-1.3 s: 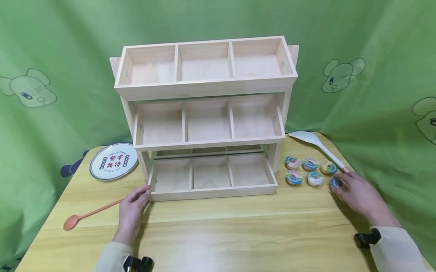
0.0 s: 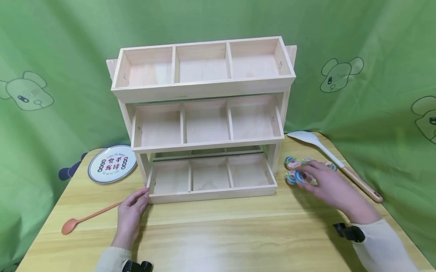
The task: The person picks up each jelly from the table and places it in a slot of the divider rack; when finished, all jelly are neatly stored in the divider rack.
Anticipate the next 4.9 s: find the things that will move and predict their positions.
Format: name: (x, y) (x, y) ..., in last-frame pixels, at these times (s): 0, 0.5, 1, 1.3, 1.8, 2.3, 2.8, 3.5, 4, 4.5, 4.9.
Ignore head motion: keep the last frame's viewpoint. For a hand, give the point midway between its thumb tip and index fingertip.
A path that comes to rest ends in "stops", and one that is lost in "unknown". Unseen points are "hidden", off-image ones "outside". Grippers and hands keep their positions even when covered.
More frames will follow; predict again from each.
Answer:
small jelly cup with colorful lid: (302, 177) (291, 177) (278, 176) (269, 176) (257, 176) (241, 175) (229, 174) (213, 174) (199, 173) (182, 174) (170, 179)
right hand: (306, 176) (296, 177) (284, 175) (276, 176) (264, 177) (247, 176) (236, 176) (220, 175) (207, 174) (189, 175) (178, 180)

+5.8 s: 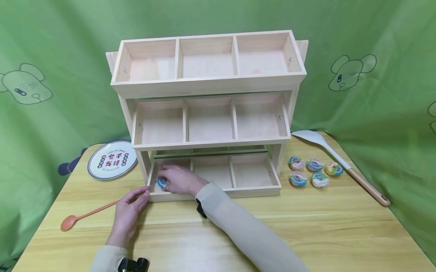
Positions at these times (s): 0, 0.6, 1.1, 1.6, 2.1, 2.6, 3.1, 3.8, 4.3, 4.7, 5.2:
right hand: (172, 183) (177, 181) (190, 180) (206, 181) (219, 180) (235, 177) (260, 176) (290, 176) (312, 175) (320, 176) (321, 178)

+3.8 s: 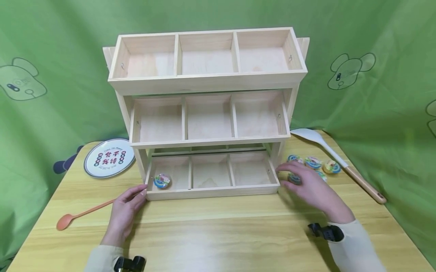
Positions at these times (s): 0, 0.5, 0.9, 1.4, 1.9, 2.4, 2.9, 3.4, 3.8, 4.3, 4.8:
small jelly cup with colorful lid: (322, 177) (322, 177) (322, 177) (322, 177) (318, 179) (320, 181) (314, 178) (302, 178) (288, 179) (272, 179) (260, 175)
right hand: (289, 175) (311, 174) (318, 174) (319, 176) (321, 178) (322, 179) (317, 176) (304, 176) (290, 177) (275, 178) (263, 173)

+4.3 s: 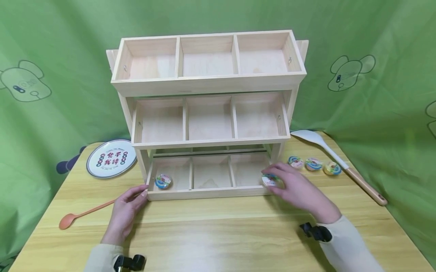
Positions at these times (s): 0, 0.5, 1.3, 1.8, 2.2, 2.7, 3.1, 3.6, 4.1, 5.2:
small jelly cup with colorful lid: (271, 180) (260, 175) (234, 173) (223, 172) (211, 173) (194, 171) (184, 170) (177, 171) stops
right hand: (275, 178) (263, 174) (239, 173) (227, 174) (217, 174) (201, 171) (191, 170) (183, 170) (184, 172) (198, 174)

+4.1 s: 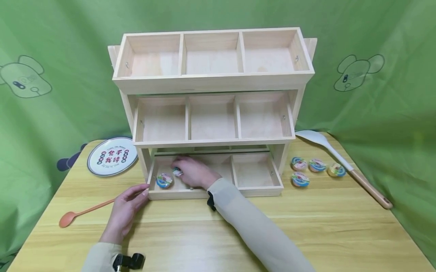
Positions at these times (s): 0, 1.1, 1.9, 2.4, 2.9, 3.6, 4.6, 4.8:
right hand: (186, 171) (201, 174) (225, 176) (241, 174) (251, 173) (266, 176) (296, 173) (300, 173)

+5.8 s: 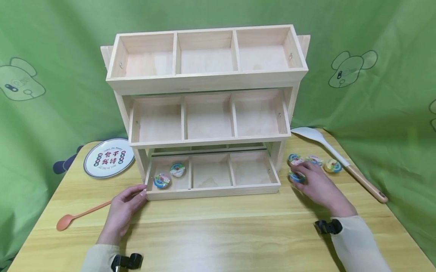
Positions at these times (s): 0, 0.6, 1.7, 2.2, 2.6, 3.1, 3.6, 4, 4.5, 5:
small jelly cup with colorful lid: (297, 177) (296, 178) (292, 178) (281, 177) (272, 175) (259, 173) (245, 170) (237, 169) (224, 167) (210, 167)
right hand: (301, 175) (300, 176) (294, 176) (285, 175) (274, 174) (262, 173) (250, 171) (241, 169) (228, 166) (216, 167)

